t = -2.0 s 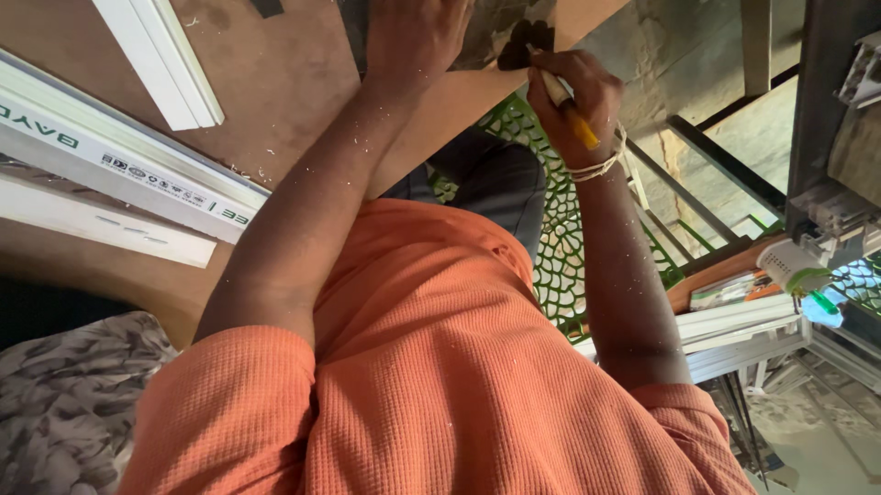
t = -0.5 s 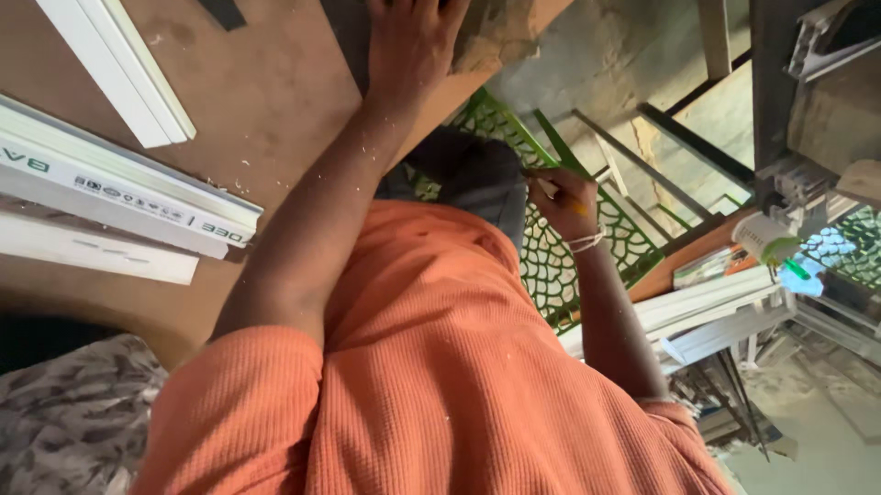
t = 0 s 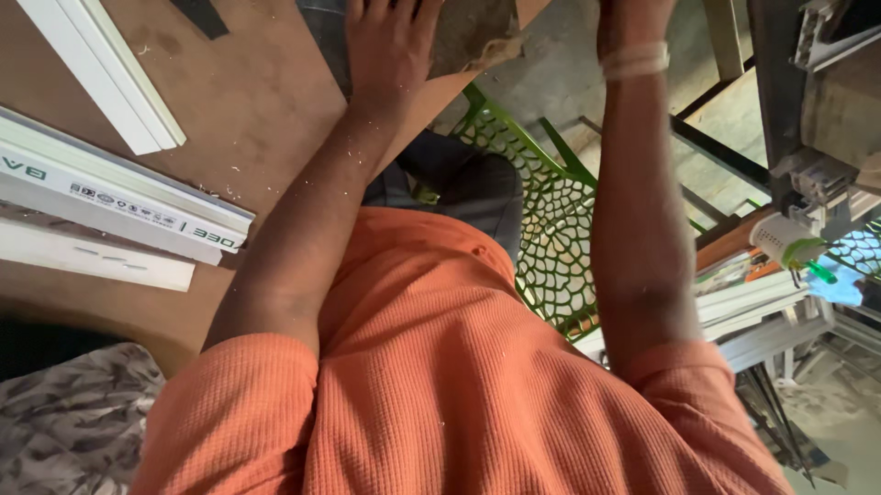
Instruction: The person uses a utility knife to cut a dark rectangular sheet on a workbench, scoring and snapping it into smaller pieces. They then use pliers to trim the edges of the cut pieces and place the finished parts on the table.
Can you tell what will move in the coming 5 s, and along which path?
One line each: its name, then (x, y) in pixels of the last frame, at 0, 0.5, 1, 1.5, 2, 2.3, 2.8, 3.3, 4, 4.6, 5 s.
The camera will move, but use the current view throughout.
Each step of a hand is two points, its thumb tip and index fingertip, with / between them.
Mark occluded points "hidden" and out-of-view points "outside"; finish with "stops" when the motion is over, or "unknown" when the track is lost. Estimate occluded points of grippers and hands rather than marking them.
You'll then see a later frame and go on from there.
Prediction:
dark tinted glass sheet: (407, 40) (407, 48) (432, 42) (429, 47) (433, 53) (433, 56) (432, 58) (439, 65) (448, 63) outside outside
glass cutter with cream and yellow handle: (549, 176) (547, 157) (545, 138) (499, 138) (498, 129) (497, 133) (492, 132) (492, 130) (484, 125) (593, 81) (611, 40)

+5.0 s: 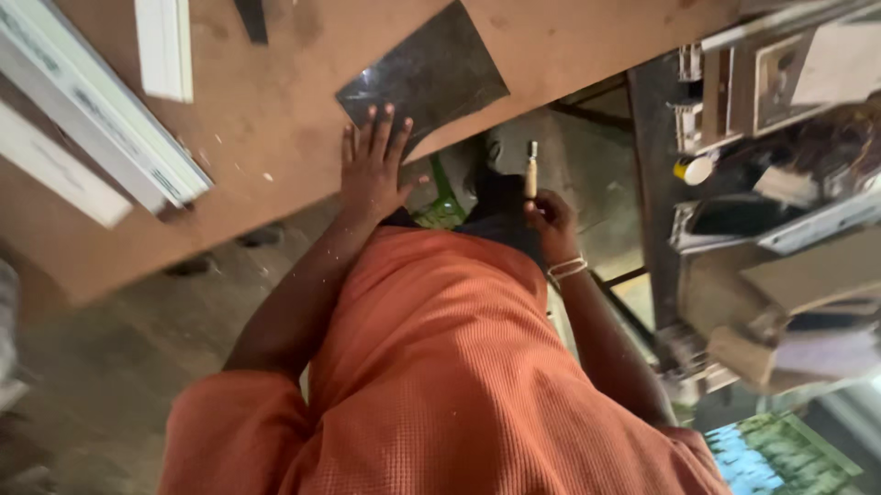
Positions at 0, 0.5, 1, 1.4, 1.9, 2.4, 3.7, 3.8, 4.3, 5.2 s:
dark tinted glass sheet: (424, 85) (429, 90) (422, 112) (420, 116) (420, 115) (422, 112) (428, 102) stops
glass cutter with cream and yellow handle: (531, 186) (528, 147) (523, 151) (514, 159) (509, 151) (511, 151) (503, 149) (506, 146) (512, 135) (501, 155)
left hand: (427, 177)/(408, 121) (402, 162)/(376, 173) (395, 169)/(399, 165) (393, 180)/(395, 178) (388, 182)/(394, 181) (392, 180)/(396, 177) (403, 176)/(406, 174) stops
right hand: (530, 204)/(532, 196) (530, 159)/(529, 153) (523, 160)/(521, 151) (521, 170)/(519, 174) (516, 169)/(515, 162) (517, 171)/(515, 160) (512, 170)/(509, 159) (513, 166)/(511, 155) (517, 156)/(518, 144) (508, 171)/(507, 164)

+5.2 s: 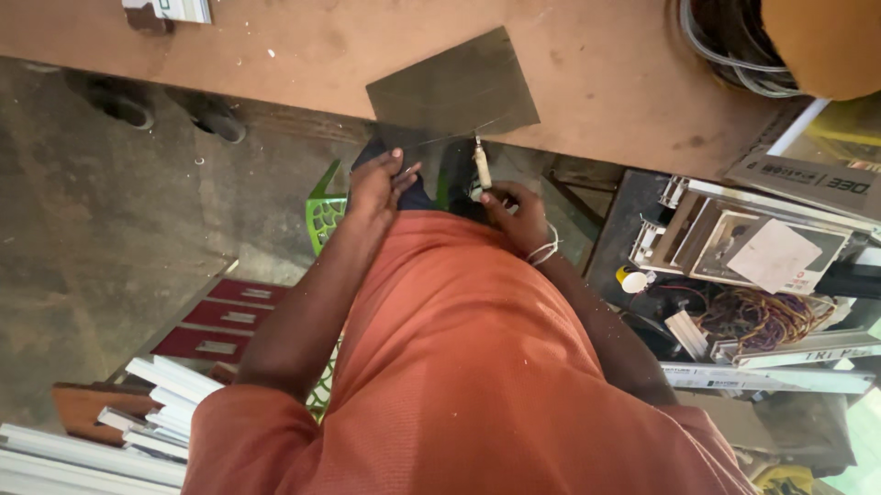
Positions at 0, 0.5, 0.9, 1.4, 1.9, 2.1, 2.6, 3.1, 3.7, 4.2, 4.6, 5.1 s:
glass cutter with cream and yellow handle: (486, 180) (478, 178) (479, 178) (468, 183) (460, 185) (456, 185) (451, 195) (450, 192) (455, 191) (456, 185) (464, 184) (470, 182)
left hand: (398, 152)/(401, 152) (405, 152)/(409, 153) (407, 153)/(412, 153) (408, 155)/(411, 155) (417, 171)/(400, 157) stops
right hand: (484, 197)/(487, 191) (478, 200)/(481, 192) (478, 199)/(480, 193) (470, 204)/(474, 196) (465, 205)/(469, 192) (460, 206)/(463, 193) (457, 212)/(462, 199) (454, 203)/(455, 192) (463, 201)/(463, 192) (466, 197)/(465, 189) (473, 198)/(471, 193) (480, 195)/(478, 190)

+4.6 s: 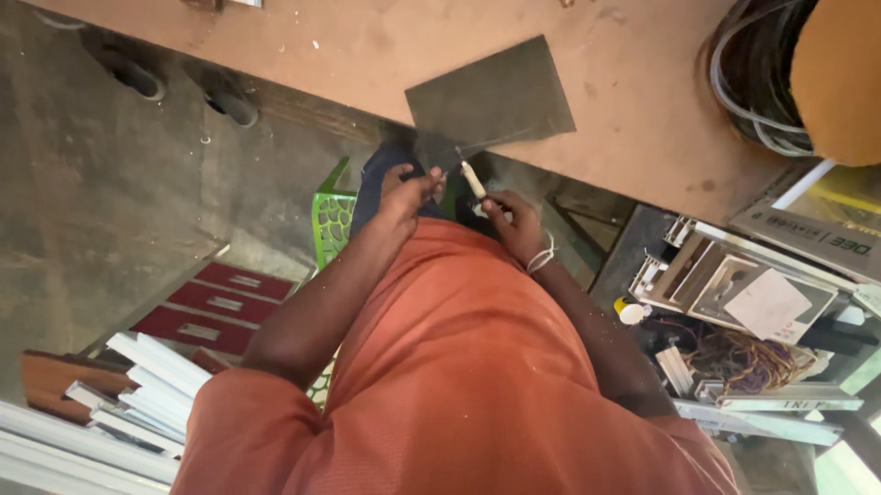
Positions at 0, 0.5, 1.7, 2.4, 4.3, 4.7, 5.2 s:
dark tinted glass sheet: (490, 103) (489, 102) (485, 98) (485, 96) (441, 112) (452, 107) (453, 126)
glass cutter with cream and yellow handle: (479, 190) (486, 188) (507, 181) (519, 176) hidden (579, 111) (579, 111)
red-handled pliers: hidden hidden outside outside hidden (507, 219) (454, 234)
left hand: (437, 173)/(413, 165) (436, 172)/(413, 164) (432, 169)/(411, 162) (433, 168)/(421, 157) (446, 124)/(474, 105) (455, 117)/(484, 106) (454, 133)/(484, 128)
right hand: (487, 205)/(485, 200) (495, 202)/(493, 198) (509, 199)/(510, 193) (523, 193)/(521, 192) outside (487, 205)/(501, 189) (443, 237)/(445, 236)

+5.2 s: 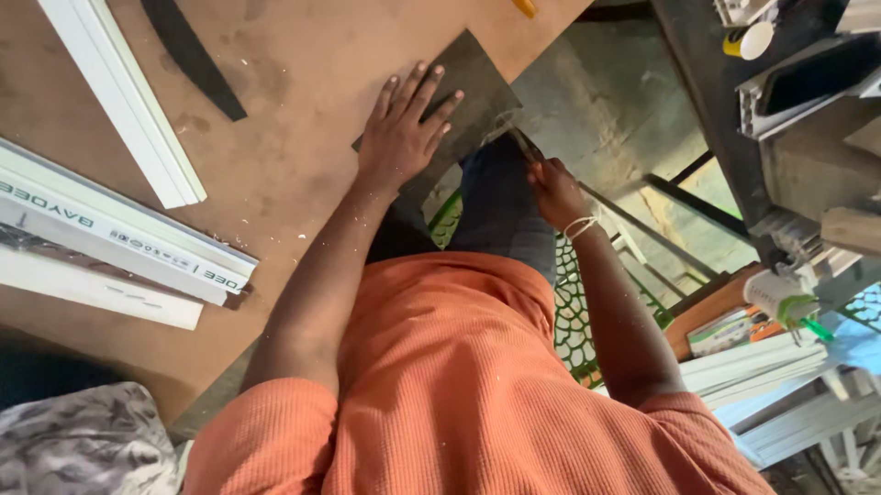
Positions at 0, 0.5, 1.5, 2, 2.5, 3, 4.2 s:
dark tinted glass sheet: (439, 120) (444, 115) (446, 113) (446, 113) (441, 116) (420, 111) (431, 115)
red-handled pliers: (534, 157) (520, 159) (518, 157) (520, 155) (528, 163) (650, 64) (549, 136)
tapered dark glass offcut: hidden hidden hidden hidden (510, 130) (623, 10) hidden
left hand: (446, 122)/(458, 88) (444, 122)/(456, 87) (445, 123)/(458, 88) (447, 121)/(460, 87) (447, 120)/(460, 86) (432, 115)/(438, 78) (441, 122)/(447, 84)
right hand: (532, 176)/(532, 172) (518, 173)/(519, 158) (511, 166)/(519, 163) (513, 160)/(522, 169) (523, 164)/(531, 172) (632, 72)/(638, 92) (553, 150)/(546, 135)

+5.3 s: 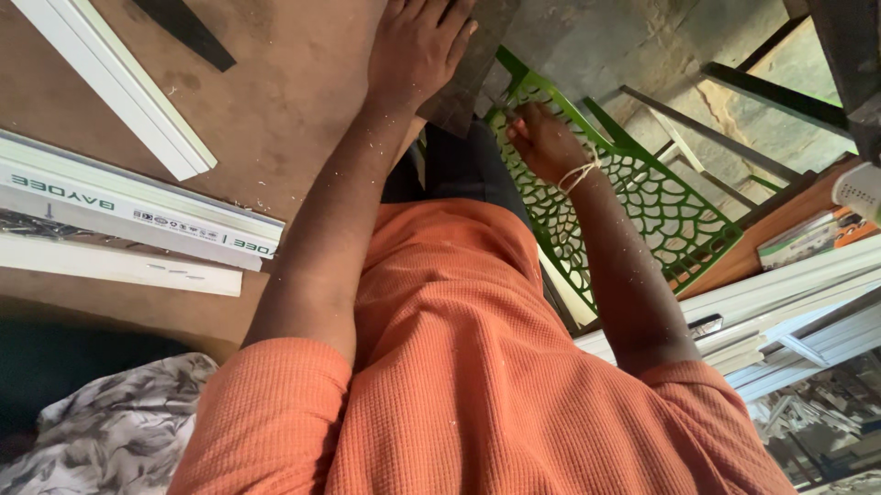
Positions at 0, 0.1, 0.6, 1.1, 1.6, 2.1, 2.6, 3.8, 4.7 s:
dark tinted glass sheet: (454, 48) (453, 46) (455, 43) (449, 30) (454, 34) (460, 18) (458, 3) outside outside
red-handled pliers: (516, 121) (517, 117) (515, 115) (505, 118) (499, 116) (592, 40) hidden outside outside
tapered dark glass offcut: hidden hidden hidden hidden hidden (559, 14) hidden outside outside
left hand: (467, 25)/outside (467, 23)/outside (467, 20)/outside (467, 19)/outside (462, 23)/outside (466, 19)/outside (461, 14)/outside (479, 42)/outside (457, 64)/(435, 74)
right hand: (510, 133)/(515, 116) (511, 128)/(516, 109) (507, 125)/(519, 112) (501, 128)/(512, 125) (498, 129)/(504, 121) (591, 51)/(583, 57) unknown

